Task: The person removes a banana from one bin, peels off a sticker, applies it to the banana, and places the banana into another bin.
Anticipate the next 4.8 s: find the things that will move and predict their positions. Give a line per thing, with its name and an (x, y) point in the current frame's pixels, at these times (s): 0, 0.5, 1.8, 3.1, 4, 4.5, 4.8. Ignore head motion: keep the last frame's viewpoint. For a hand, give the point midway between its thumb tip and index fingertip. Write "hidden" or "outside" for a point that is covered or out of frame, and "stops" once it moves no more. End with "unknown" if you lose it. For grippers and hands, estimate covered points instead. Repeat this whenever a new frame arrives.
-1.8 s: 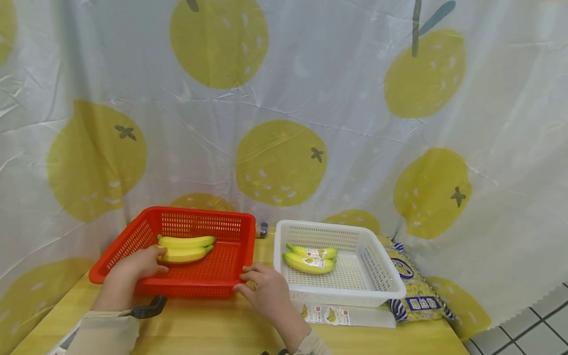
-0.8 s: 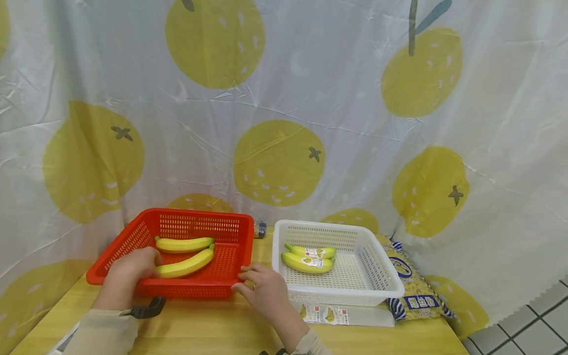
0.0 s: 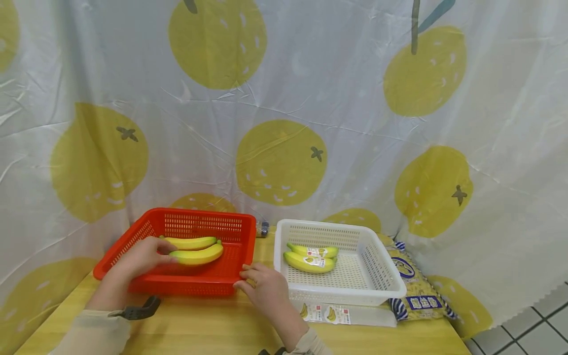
yellow banana with green tips: (197, 256) (197, 244) outside stops
translucent sticker backing strip: (334, 315) (334, 315) (301, 310) (288, 319) (279, 318) stops
printed banana sticker: (311, 313) (311, 313) hidden (292, 322) (272, 318) (273, 321) (275, 314)
left hand: (171, 259) (172, 248) (217, 349) (236, 318) (243, 323) (240, 311) (245, 314)
right hand: (230, 280) (232, 275) (296, 305) (287, 313) (273, 314) (280, 321) (279, 315)

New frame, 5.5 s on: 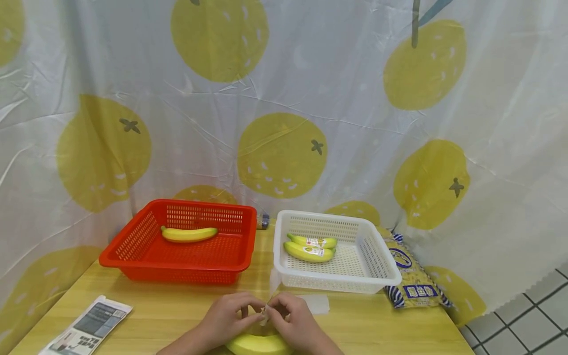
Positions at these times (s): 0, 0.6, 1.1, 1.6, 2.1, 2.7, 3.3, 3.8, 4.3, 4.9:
printed banana sticker: (265, 314) (264, 315) (264, 315) (264, 314) (264, 311) (263, 309) (262, 308) (261, 307) (258, 305) (255, 302)
left hand: (259, 315) (257, 315) (256, 316) (255, 315) (254, 314) (253, 312) (252, 310) (251, 308) (249, 304) (246, 300)

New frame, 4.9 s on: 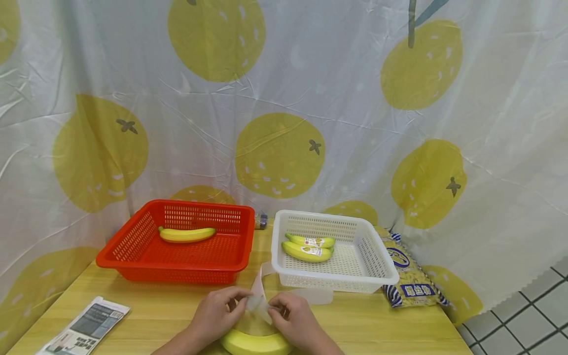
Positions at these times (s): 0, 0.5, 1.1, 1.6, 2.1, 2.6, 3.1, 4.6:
yellow banana with green tips: (257, 344) (257, 344) (257, 344) (257, 344) (257, 344) (257, 344) (259, 344) (256, 331)
translucent sticker backing strip: (263, 301) (264, 301) (268, 299) (275, 299) (276, 297) (295, 296) stops
printed banana sticker: (253, 302) (251, 300) (247, 296) (253, 300) (258, 306) (262, 318) (261, 327) (257, 333)
left hand: (243, 300) (239, 298) (233, 295) (239, 299) (241, 306) (246, 322) (250, 327) (243, 331)
right hand: (262, 313) (263, 313) (270, 307) (273, 302) (269, 301) (263, 314) (263, 323) (258, 329)

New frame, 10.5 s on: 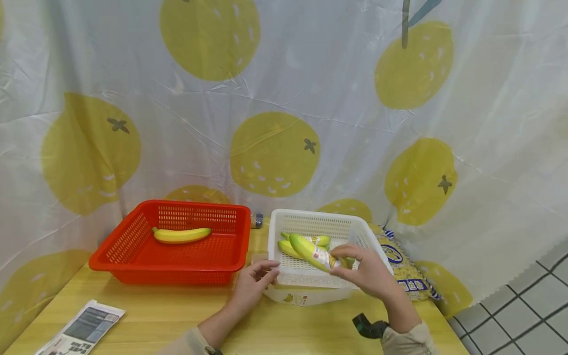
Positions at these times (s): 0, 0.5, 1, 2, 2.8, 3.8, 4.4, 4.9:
yellow banana with green tips: (315, 255) (305, 261) (303, 264) (302, 261) stops
yellow banana with green tips: (181, 236) (181, 236) (181, 236) (181, 236) (181, 236) (191, 237) (195, 244) (197, 242)
printed banana sticker: (325, 257) (303, 261) (303, 264) (301, 260) stops
left hand: (273, 270) (273, 271) (274, 271) (274, 270) (216, 216) (166, 238) (171, 251) (174, 248)
right hand: (322, 269) (308, 267) (307, 267) (307, 263) (244, 264) (229, 272) stops

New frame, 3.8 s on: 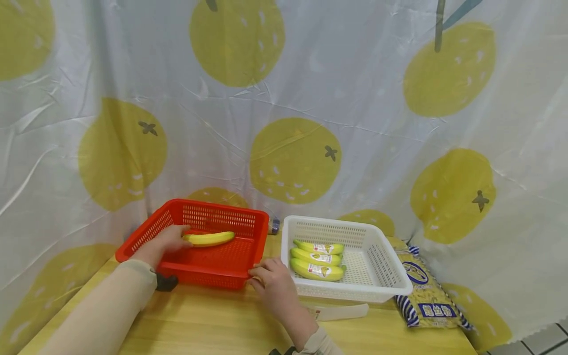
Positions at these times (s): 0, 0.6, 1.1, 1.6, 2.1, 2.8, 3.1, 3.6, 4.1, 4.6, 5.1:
yellow banana with green tips: (208, 239) (210, 246) (212, 245) (241, 241) (269, 349) stops
translucent sticker backing strip: (318, 314) (318, 314) (318, 314) (318, 314) (300, 312) (287, 307) (282, 307) (272, 297) (269, 294) (272, 296) (273, 296)
printed banana sticker: (315, 314) (315, 314) (315, 314) (310, 312) (305, 311) (289, 310) (282, 309) (274, 310) (270, 307) (271, 311) (274, 310)
left hand: (184, 238) (188, 252) (191, 248) (214, 256) (237, 347) (243, 333) (255, 320) (268, 318) (265, 312) (264, 318) (263, 317)
right hand: (241, 278) (241, 277) (242, 276) (283, 294) (310, 305) (293, 310) (286, 310) (271, 312) (270, 312) (266, 316) (265, 318)

